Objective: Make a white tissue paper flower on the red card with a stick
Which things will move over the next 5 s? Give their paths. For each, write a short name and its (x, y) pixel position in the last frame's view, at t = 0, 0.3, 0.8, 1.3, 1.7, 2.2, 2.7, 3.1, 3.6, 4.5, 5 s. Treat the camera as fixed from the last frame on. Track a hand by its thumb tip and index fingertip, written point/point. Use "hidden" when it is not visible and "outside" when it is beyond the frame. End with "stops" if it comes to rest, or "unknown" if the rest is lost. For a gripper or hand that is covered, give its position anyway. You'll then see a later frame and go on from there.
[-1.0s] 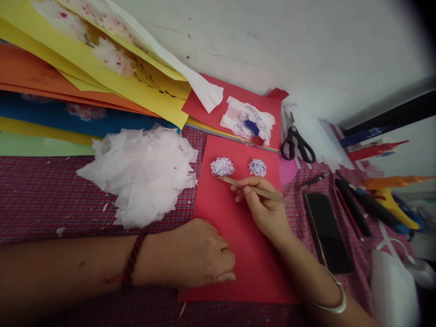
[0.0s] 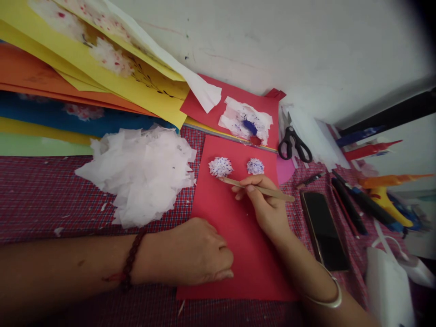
pointed wooden stick: (258, 189) (264, 187) (265, 184) (255, 184) (250, 196) (246, 195) (249, 196) (258, 198) (248, 196) (257, 184) (260, 182)
right hand: (248, 184)/(242, 185) (256, 183)/(253, 185) (259, 180)/(255, 184) (250, 186)/(242, 184) (242, 192)/(234, 197) (238, 192)/(230, 196) (242, 194)/(234, 197) (248, 196)/(243, 200) (241, 193)/(232, 197) (255, 188)/(252, 185) (261, 173)/(251, 182)

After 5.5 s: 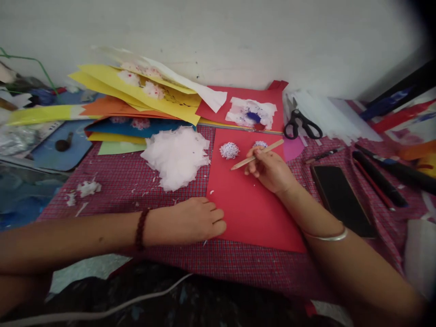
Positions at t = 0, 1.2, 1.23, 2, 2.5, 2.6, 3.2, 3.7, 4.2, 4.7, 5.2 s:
pile of white tissue paper pieces: (176, 156) (177, 147) (178, 147) (182, 154) (189, 155) (190, 155) (186, 153) (186, 154) (185, 147) (181, 153) (181, 153)
left hand: (216, 226)/(213, 230) (188, 167)/(189, 172) (188, 166)/(190, 171) (172, 151)/(153, 121) (189, 153)/(197, 142) (192, 154)/(200, 142) (196, 166)/(199, 141) (226, 191)/(226, 190) (196, 164)/(200, 165) (237, 217)/(235, 217) (263, 234)/(274, 218)

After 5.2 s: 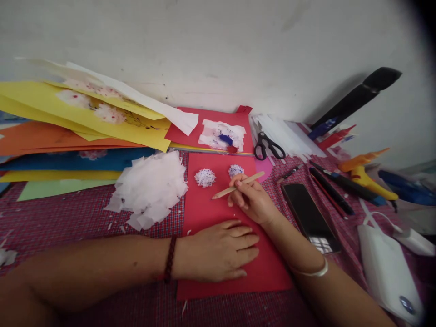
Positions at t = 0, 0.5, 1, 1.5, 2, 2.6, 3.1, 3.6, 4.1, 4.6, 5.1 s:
pointed wooden stick: (238, 185) (277, 181) (266, 102) (245, 119) (269, 97) (301, 99) (327, 154) (282, 154) (252, 142) (246, 142) (246, 142)
left hand: (249, 274)/(258, 251) (250, 276)/(257, 254) (249, 272)/(254, 255) (241, 271)/(229, 266) (240, 270)/(228, 263) (249, 298)/(226, 262) (248, 293)/(226, 260) (245, 280)/(226, 258) (243, 277)/(226, 259) (245, 274)/(227, 257) (243, 268)/(230, 258)
right hand: (235, 180)/(231, 185) (273, 174)/(267, 182) (271, 83)/(255, 102) (242, 113)/(239, 121) (263, 87)/(253, 97) (294, 92)/(278, 95) (324, 159)/(313, 153) (288, 161)/(280, 154) (254, 150)/(250, 142) (263, 144)/(262, 132) (270, 221)/(257, 213)

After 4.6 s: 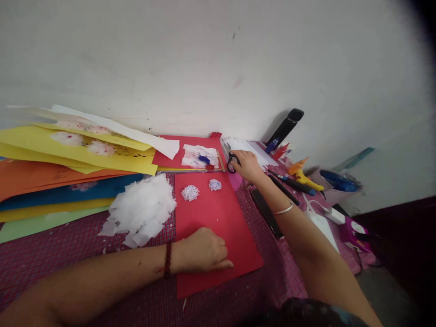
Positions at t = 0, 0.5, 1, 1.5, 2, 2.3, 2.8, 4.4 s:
left hand: (231, 267)/(216, 258) (230, 263)/(219, 258) (235, 275)/(218, 258) (227, 267)/(218, 260) (220, 292)/(208, 279) (218, 284)/(207, 277) (213, 274)/(215, 269) (214, 260)/(218, 265)
right hand: (232, 162)/(231, 152) (242, 218)/(233, 214) (220, 220)/(223, 227) (222, 223)/(223, 228) (222, 221)/(221, 225) (222, 221)/(219, 222) (297, 186)/(292, 186) (305, 182)/(315, 175)

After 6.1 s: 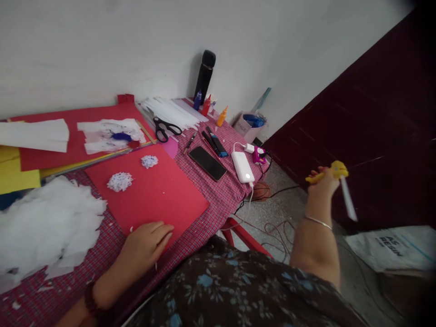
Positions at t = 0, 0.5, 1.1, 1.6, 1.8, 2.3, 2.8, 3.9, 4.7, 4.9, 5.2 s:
yellow hot glue gun: (332, 172) (128, 235) (129, 213) (141, 201) (139, 200) (141, 199) (142, 198) (145, 198) (152, 197) (152, 197) (157, 194)
left hand: (168, 233)/(172, 231) (168, 235)/(168, 238) stops
right hand: (323, 164)/(318, 165) (187, 208)/(183, 204) (169, 200)/(176, 198) (174, 192)/(177, 191) (173, 191)/(177, 191) (172, 194)/(175, 189) (172, 194)/(175, 190) (173, 194)/(174, 189) (176, 195)/(183, 194) (176, 195)/(182, 195) (179, 192)/(184, 190)

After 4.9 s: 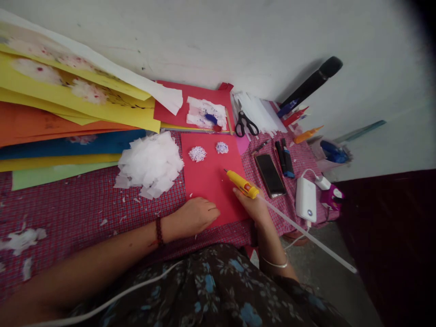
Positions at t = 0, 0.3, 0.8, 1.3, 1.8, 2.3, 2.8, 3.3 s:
left hand: (215, 218)/(212, 219) (215, 218)/(212, 220) (215, 218)/(213, 219) (214, 219)/(212, 220) (214, 218)/(212, 220) (215, 217)/(212, 220) (215, 218)/(212, 220) (279, 220)/(287, 209)
right hand: (234, 188)/(237, 191) (236, 187)/(239, 187) (237, 188)/(240, 188) (236, 187)/(241, 190) (239, 188)/(241, 188) (241, 187)/(243, 183) unknown

